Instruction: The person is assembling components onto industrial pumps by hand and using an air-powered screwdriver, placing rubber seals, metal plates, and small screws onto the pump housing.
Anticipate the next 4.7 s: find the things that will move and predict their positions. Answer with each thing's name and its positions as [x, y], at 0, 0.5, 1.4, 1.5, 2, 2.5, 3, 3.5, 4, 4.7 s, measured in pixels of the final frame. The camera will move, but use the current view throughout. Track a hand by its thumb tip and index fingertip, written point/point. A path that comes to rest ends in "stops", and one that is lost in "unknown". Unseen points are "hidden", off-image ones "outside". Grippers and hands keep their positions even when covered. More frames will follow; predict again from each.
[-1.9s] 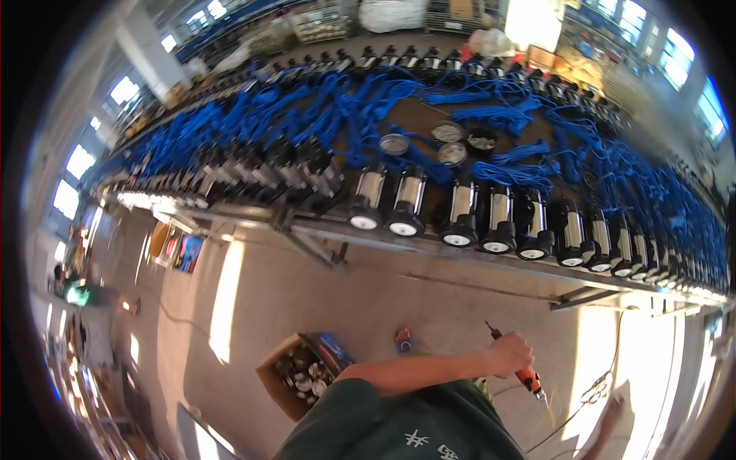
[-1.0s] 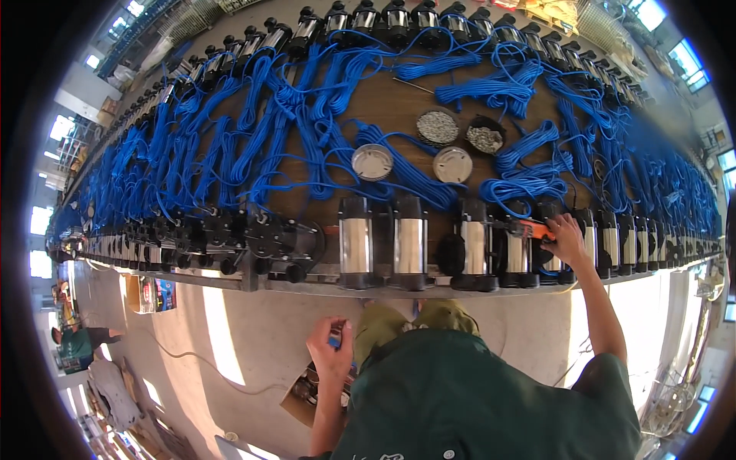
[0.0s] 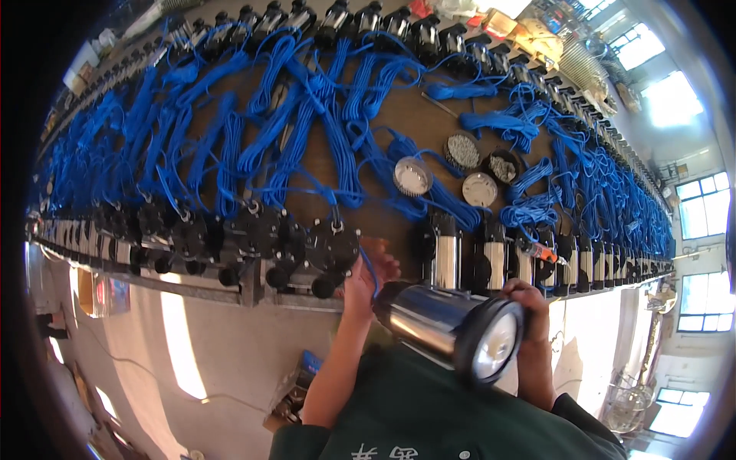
steel and black pump: [443, 328] [429, 296] [431, 309] [431, 309] [451, 318] [436, 315] [412, 308] [435, 313] stops
black round cover plate: [419, 242] [419, 242] [426, 233] [433, 231] [482, 288] [488, 269] [485, 267] [452, 318] [445, 311] [445, 311]
left hand: [361, 256]/[382, 254] [360, 286]/[368, 292] [398, 306]/[392, 289] [395, 308]/[386, 292] [460, 345]/[439, 285] [445, 322]/[425, 291] [407, 308]/[403, 300] [425, 324]/[406, 293] [450, 340]/[424, 289] [444, 339]/[424, 287]
right hand: [518, 294]/[507, 289] [471, 268]/[462, 271] [430, 242]/[440, 239] [444, 235]/[451, 233] [500, 293]/[500, 298] [496, 284]/[489, 286] [496, 284]/[491, 289] [477, 323]/[483, 326] [466, 328]/[476, 323] [463, 325]/[468, 315]

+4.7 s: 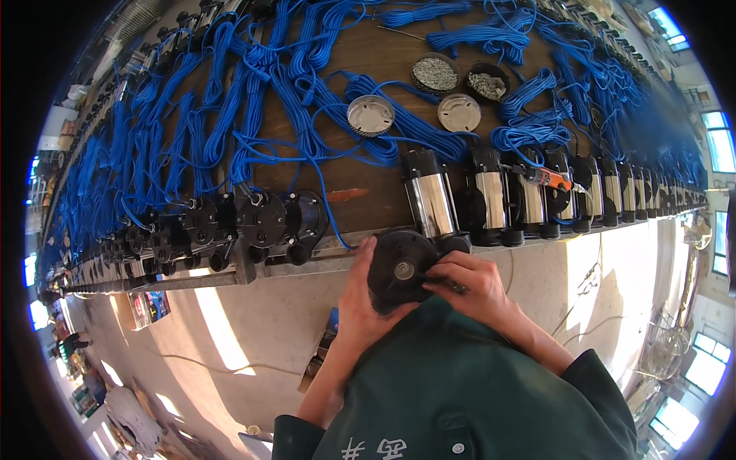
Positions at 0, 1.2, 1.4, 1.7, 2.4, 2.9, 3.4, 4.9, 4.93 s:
orange air screwdriver: [550, 178] [550, 178] [550, 178] [550, 178] [550, 178] [550, 178] [562, 185] [637, 262] [630, 266]
handful of small screws: hidden hidden hidden hidden [443, 181] [395, 183] hidden hidden hidden
left hand: [414, 301]/[371, 246] [363, 299]/[318, 275] [325, 317]/[298, 302] [336, 242]/[340, 233] [421, 137]/[467, 150] [382, 156]/[398, 161] [351, 182]/[366, 172] [425, 248]/[433, 239] [423, 249]/[431, 241]
right hand: [434, 284]/[436, 273] [449, 83]/[447, 79] [439, 83]/[437, 79] [453, 67]/[453, 64] [510, 138]/[505, 134] [523, 172]/[517, 179] [541, 165]/[533, 175] [586, 235]/[594, 186] [586, 237]/[595, 189]

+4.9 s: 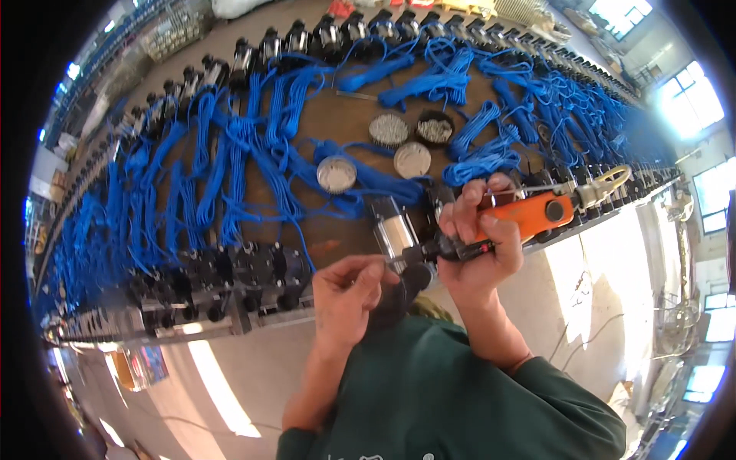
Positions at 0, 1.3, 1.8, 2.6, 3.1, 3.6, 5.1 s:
orange air screwdriver: [517, 219] [353, 265] [331, 274] [332, 280] [370, 414] [366, 428] [343, 419]
steel and black pump: [397, 294] [397, 294] [376, 295] [376, 294] [371, 296] stops
black round cover plate: [390, 300] [390, 300] [371, 297] [370, 296] [368, 305] stops
left hand: [377, 266]/[384, 260] [355, 248]/[356, 261] [362, 307]/[356, 310] [359, 307]/[357, 311] [348, 346]/[352, 333] [363, 341]/[368, 336] [372, 329]/[375, 322]
right hand: [495, 220]/[495, 181] [394, 244]/[390, 212] [381, 256]/[377, 229] [384, 259]/[376, 227] [409, 324]/[401, 287] [408, 329]/[392, 296] [392, 331]/[382, 300]

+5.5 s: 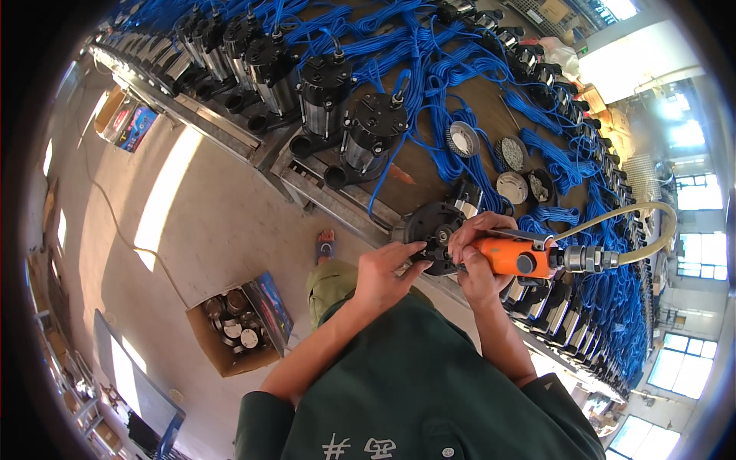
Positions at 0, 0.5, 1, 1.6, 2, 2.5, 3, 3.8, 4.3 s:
orange air screwdriver: [506, 256] [498, 253] [530, 255] [565, 257] [556, 224] [513, 202] [560, 228] [577, 278] [553, 293]
left hand: [424, 264]/[423, 244] [420, 259]/[416, 244] [366, 230]/[377, 233] [430, 224]/[433, 241] [456, 184]/[446, 206] [429, 202]/[437, 196] [395, 188]/[404, 190] [437, 241]/[447, 247] [446, 267]/[450, 263]
right hand: [463, 249]/[483, 225] [452, 249]/[468, 232] [482, 245]/[501, 213] [535, 250]/[549, 214] [525, 209]/[542, 184] [475, 194]/[486, 174] [522, 211]/[538, 177] [550, 267]/[567, 237] [522, 282]/[540, 256]

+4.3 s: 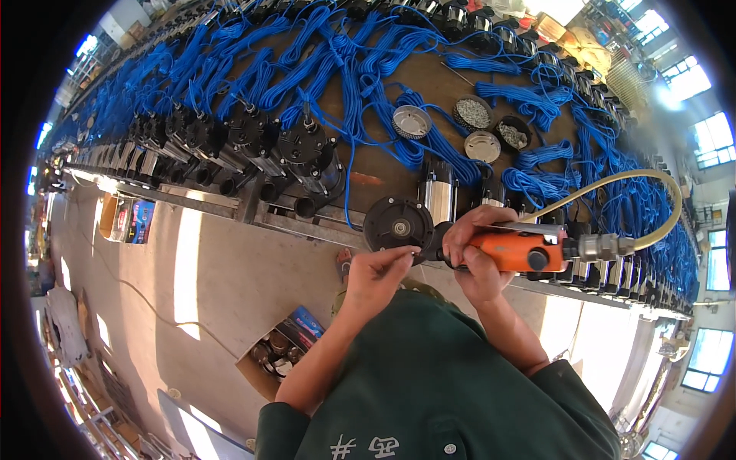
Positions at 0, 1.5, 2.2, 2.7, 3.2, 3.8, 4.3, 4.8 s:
orange air screwdriver: [512, 251] [486, 221] [471, 193] [426, 180] [410, 191] [487, 197] [519, 216] [495, 216]
left hand: [409, 256]/[414, 251] [360, 244]/[371, 240] [360, 216]/[377, 228] [367, 214]/[373, 211] [335, 231]/[338, 218] [362, 213]/[380, 222] [426, 248]/[433, 221] [421, 253]/[393, 195]
right hand: [469, 251]/[481, 216] [442, 229]/[445, 181] [428, 204]/[430, 158] [387, 196]/[383, 166] [372, 207]/[369, 176] [438, 204]/[444, 160] [475, 211]/[489, 182] [452, 218]/[460, 192]

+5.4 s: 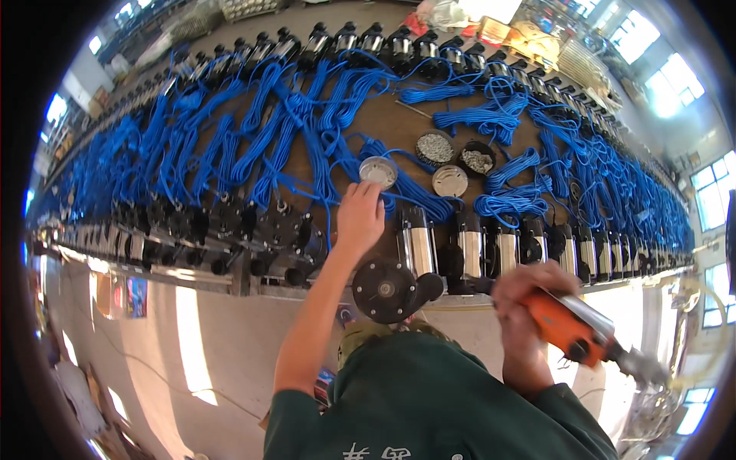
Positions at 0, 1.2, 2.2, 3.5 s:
orange air screwdriver: [560, 322] [549, 304] [540, 296] [563, 298]
round metal strainer cap: [377, 174] [388, 288] [392, 288] hidden
left hand: [380, 208]/[378, 193] [404, 316]/[379, 261] [418, 311]/[372, 269] [465, 165]/[468, 162]
right hand: [509, 306]/[532, 276] [528, 301]/[538, 278] [520, 295]/[525, 274] [547, 291]/[554, 281]

